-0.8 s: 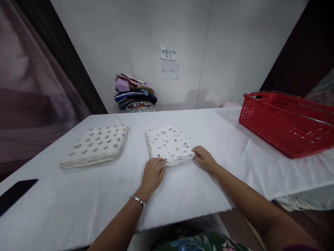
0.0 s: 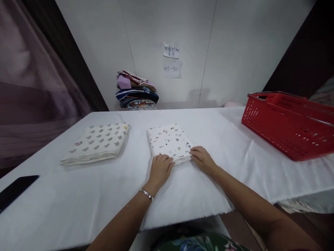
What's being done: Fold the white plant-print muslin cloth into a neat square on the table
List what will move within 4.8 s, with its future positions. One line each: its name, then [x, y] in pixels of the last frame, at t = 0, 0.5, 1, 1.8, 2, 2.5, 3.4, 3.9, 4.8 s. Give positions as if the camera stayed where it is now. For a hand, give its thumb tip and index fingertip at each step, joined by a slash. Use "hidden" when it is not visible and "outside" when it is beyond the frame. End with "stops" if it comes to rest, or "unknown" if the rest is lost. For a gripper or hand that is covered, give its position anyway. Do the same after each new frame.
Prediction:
folded white plant-print muslin cloth: [170, 142] [169, 144] [168, 146] [170, 147] [173, 146] [178, 154] [175, 152] [178, 153] [188, 151]
left hand: [173, 163]/[174, 161] [173, 167]/[175, 162] [168, 167]/[170, 166] [154, 158]/[152, 151] [157, 160]/[153, 151] [161, 163]/[157, 155] [160, 165]/[157, 156] [162, 153]/[156, 149] [171, 152]/[162, 150]
right hand: [193, 156]/[189, 153] [193, 160]/[188, 156] [186, 163]/[181, 156] [187, 144]/[188, 139] [189, 147]/[190, 139] [188, 154]/[186, 145] [159, 157]/[156, 149] [189, 144]/[194, 137] [199, 139]/[202, 132]

